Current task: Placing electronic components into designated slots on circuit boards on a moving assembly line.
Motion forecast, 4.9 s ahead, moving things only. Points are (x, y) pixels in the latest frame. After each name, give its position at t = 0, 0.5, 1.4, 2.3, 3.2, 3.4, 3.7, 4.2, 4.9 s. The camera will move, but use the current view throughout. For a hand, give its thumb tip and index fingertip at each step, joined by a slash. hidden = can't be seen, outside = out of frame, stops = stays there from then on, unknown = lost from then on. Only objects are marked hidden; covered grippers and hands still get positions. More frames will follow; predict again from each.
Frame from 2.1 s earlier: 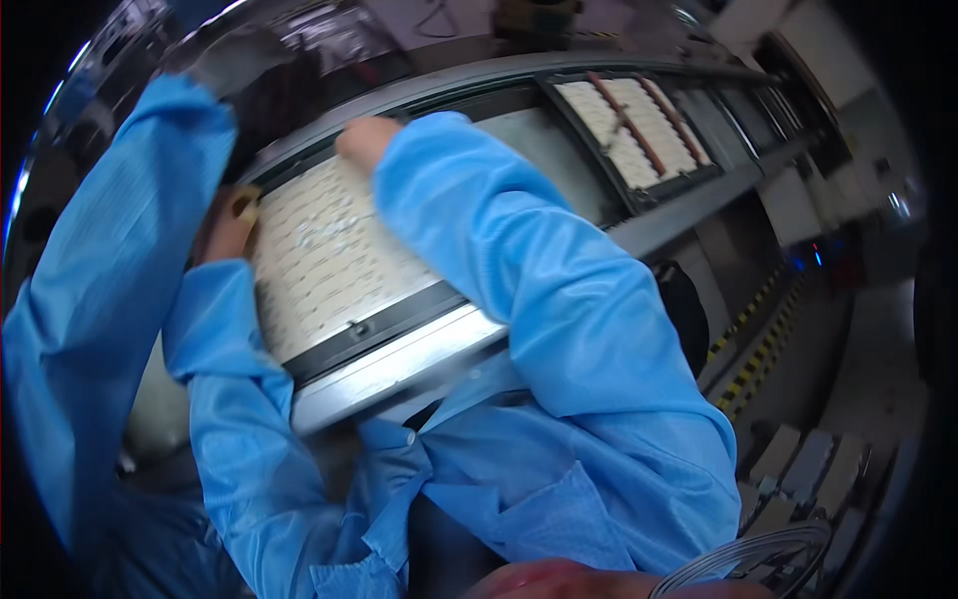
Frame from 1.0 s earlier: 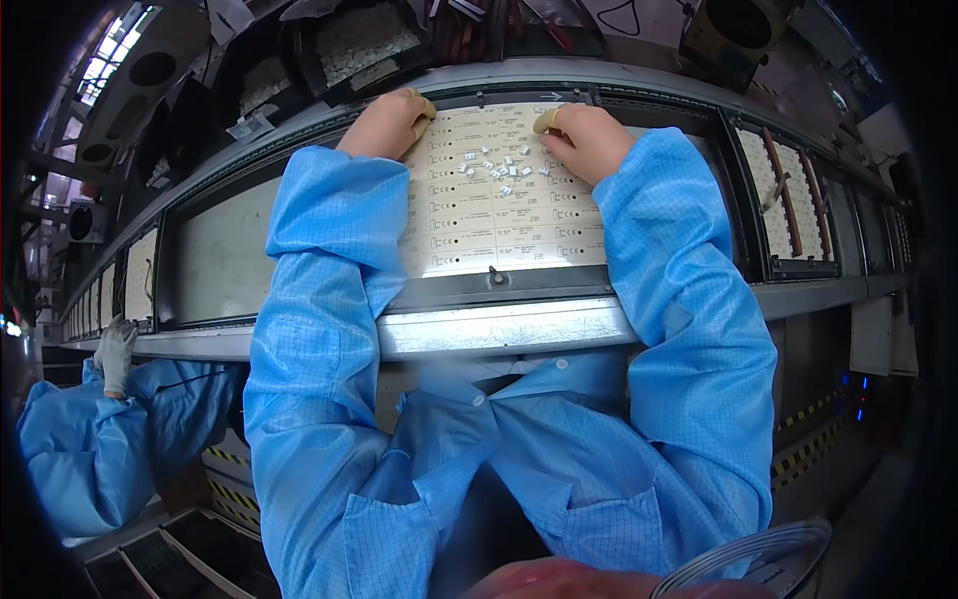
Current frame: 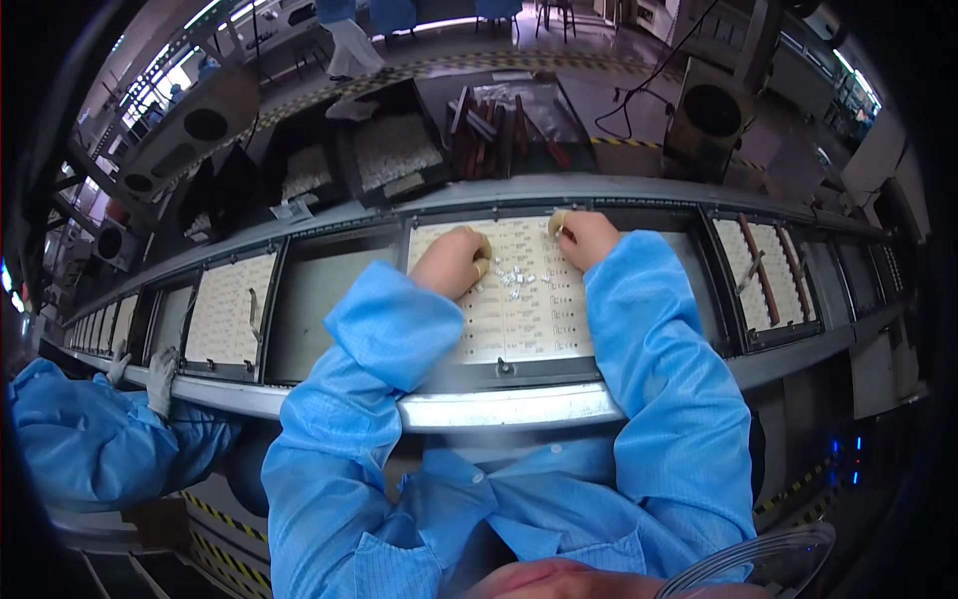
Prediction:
left hand: (484, 263)/(484, 255) (443, 221)/(445, 210) (439, 228)/(443, 213) (447, 234)/(449, 223) (449, 231)/(449, 226) (450, 229)/(451, 224) (453, 231)/(453, 226) (455, 230)/(455, 226) (459, 233)/(461, 225)
right hand: (562, 236)/(553, 227) (560, 220)/(557, 206) (542, 224)/(542, 216) (555, 240)/(551, 229) (571, 230)/(564, 221) stops

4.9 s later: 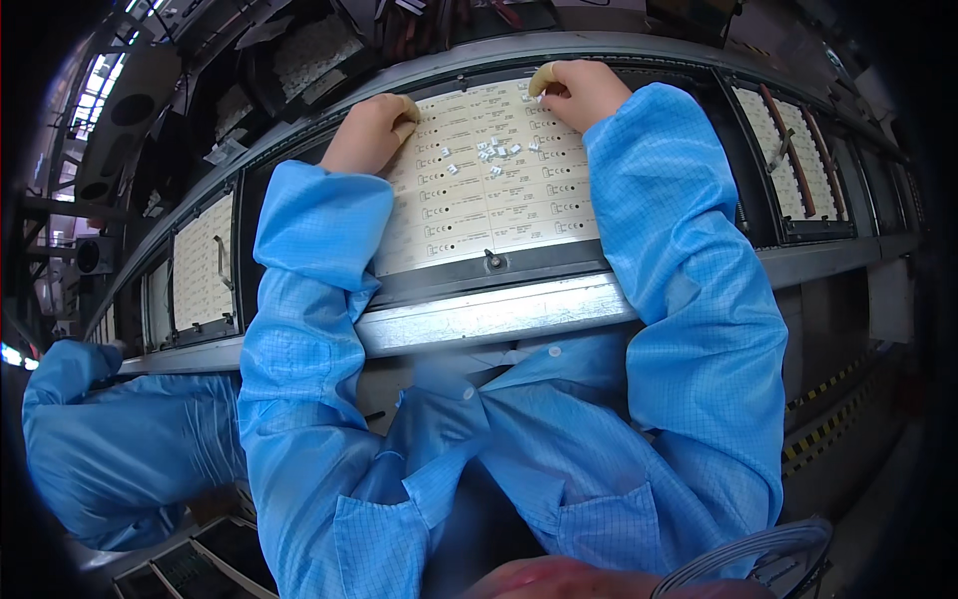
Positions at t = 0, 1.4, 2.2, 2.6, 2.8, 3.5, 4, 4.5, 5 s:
small white connector: (452, 169) (452, 169) (452, 169) (452, 169) (452, 169) (421, 138) hidden hidden hidden
small white connector: (445, 151) (425, 134) hidden hidden hidden hidden hidden hidden hidden
small white connector: (534, 147) (547, 125) (553, 115) hidden hidden hidden hidden hidden hidden
left hand: (410, 122)/(412, 114) (414, 138)/(416, 125) (415, 131)/(419, 119) (434, 146)/(431, 128) (455, 169)/(450, 149) (417, 142)/(420, 129) (421, 142)/(424, 130) (499, 172)/(495, 155) (479, 163)/(482, 147)
right hand: (544, 98)/(535, 88) (546, 138)/(543, 126) (553, 121)/(548, 109) (549, 121)/(544, 109) (546, 119)/(543, 112) (535, 136)/(529, 125) (557, 122)/(550, 113) (555, 131)/(549, 121) (528, 141)/(526, 126)

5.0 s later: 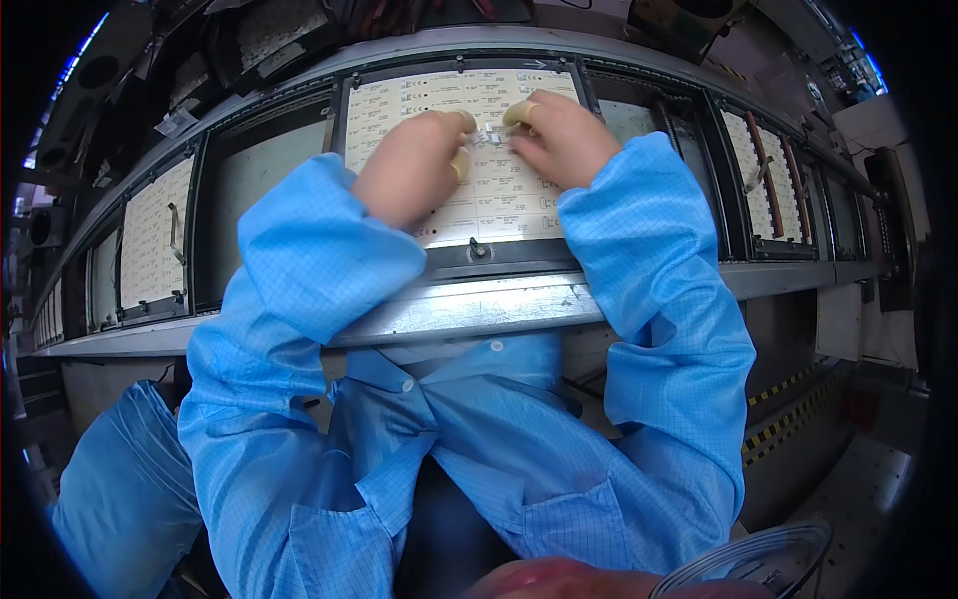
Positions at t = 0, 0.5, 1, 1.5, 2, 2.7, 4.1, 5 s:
left hand: (461, 156)/(465, 139) (395, 147)/(402, 132) (406, 138)/(409, 131) (467, 132)/(475, 115) (471, 137)/(474, 120) (392, 157)/(397, 147) (461, 145)/(463, 121) (395, 167)/(403, 154)
right hand: (514, 139)/(514, 122) (504, 137)/(507, 128) (545, 120)/(538, 107) (548, 147)/(544, 137) (533, 140)/(527, 127) (533, 138)/(525, 124) (551, 160)/(549, 150) (509, 149)/(506, 135)

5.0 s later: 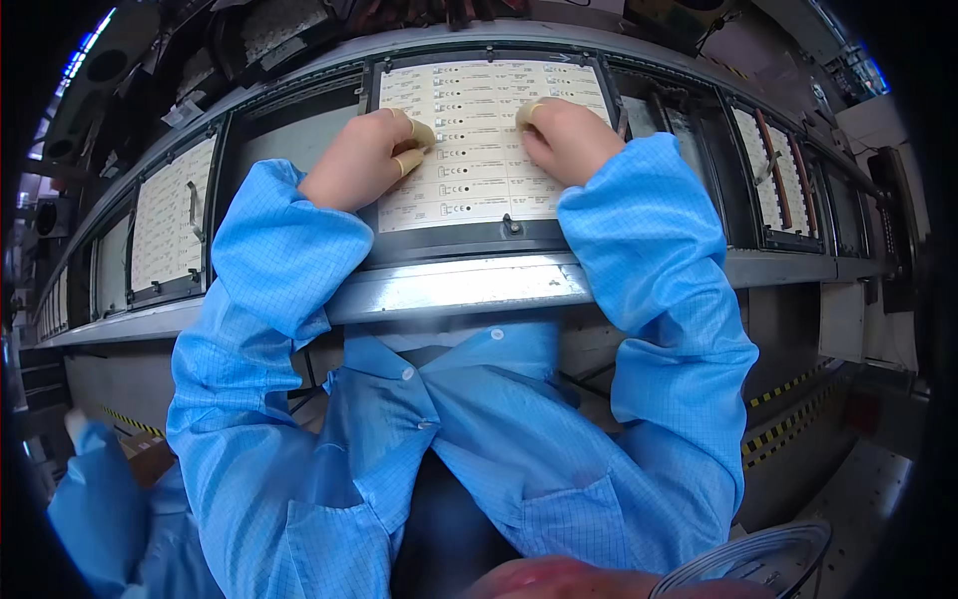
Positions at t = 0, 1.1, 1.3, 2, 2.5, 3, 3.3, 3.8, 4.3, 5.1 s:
left hand: (418, 152)/(426, 140) (432, 158)/(434, 143) (433, 159)/(438, 143) (433, 154)/(432, 146) (435, 157)/(439, 142) (429, 159)/(435, 153) (439, 161)/(442, 148) (271, 42)/(269, 34) (266, 43)/(266, 32) (256, 19)/(257, 8)
right hand: (529, 139)/(527, 125) (584, 155)/(582, 138) (581, 156)/(580, 138) (579, 171)/(579, 159) (581, 171)/(582, 161) (576, 172)/(576, 163) (554, 106)/(556, 94) (559, 93)/(554, 77) (569, 82)/(566, 72) (617, 67)/(614, 55)

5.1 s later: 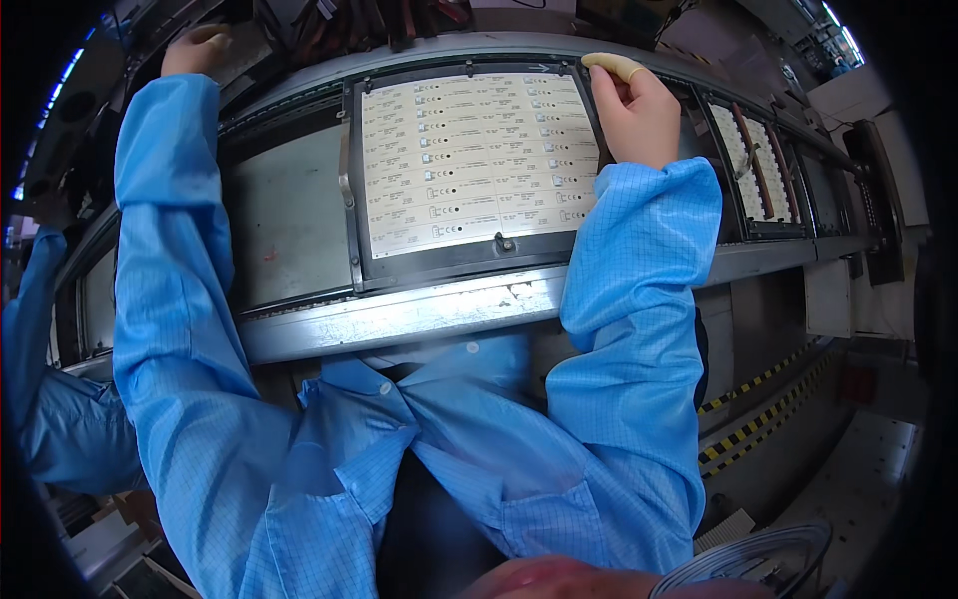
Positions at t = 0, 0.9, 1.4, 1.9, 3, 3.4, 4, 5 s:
left hand: (226, 41)/(227, 30) (465, 167)/(479, 145) (499, 167)/(506, 154) (486, 153)/(488, 145) (447, 167)/(455, 152) (440, 184)/(449, 168) (444, 186)/(447, 171) (472, 185)/(479, 168)
right hand: (595, 72)/(592, 60) (536, 173)/(525, 151) (561, 163)/(563, 151) (588, 195)/(582, 180) (502, 171)/(503, 158) (590, 179)/(580, 160) (605, 200)/(602, 181) (512, 204)/(517, 186)

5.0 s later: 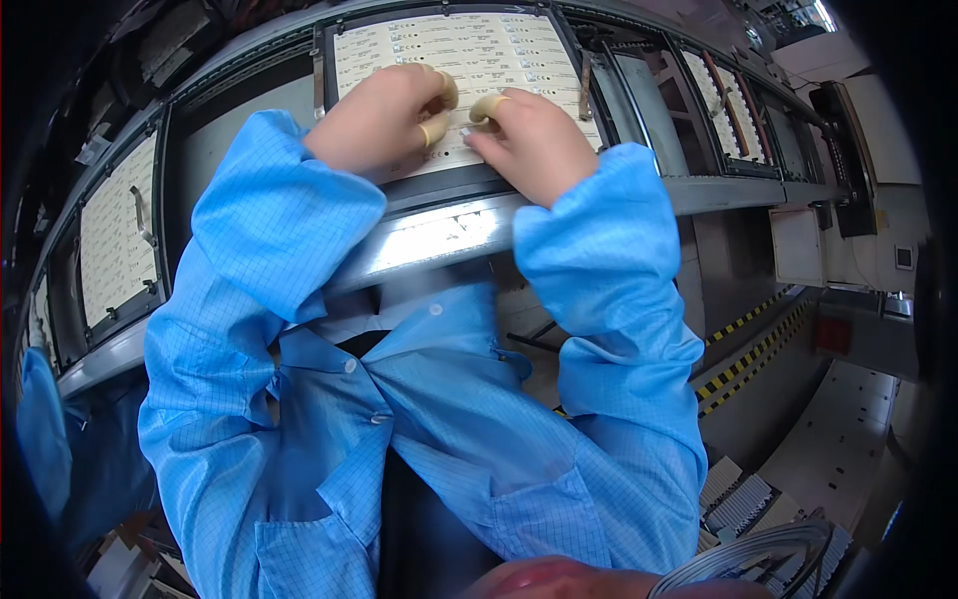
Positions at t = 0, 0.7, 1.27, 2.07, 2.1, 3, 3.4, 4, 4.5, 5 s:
long reddish-brown bar: hidden hidden hidden hidden hidden outside (551, 68) (563, 40) (538, 57) (549, 72)
left hand: (439, 120)/(445, 104) (385, 124)/(398, 98) (401, 137)/(411, 119) (408, 132)/(416, 126) (399, 110)/(404, 104) outside (490, 86)/(485, 113) (485, 83)/(491, 48) (504, 82)/(534, 29) (504, 81)/(534, 36)
right hand: (481, 139)/(484, 122) (441, 157)/(434, 147) (446, 161)/(433, 143) (539, 155)/(533, 132) (542, 157)/(537, 135) (525, 154)/(528, 132) (572, 96)/(551, 77) (564, 81)/(581, 52) (541, 91)/(553, 66) (594, 111)/(603, 100)

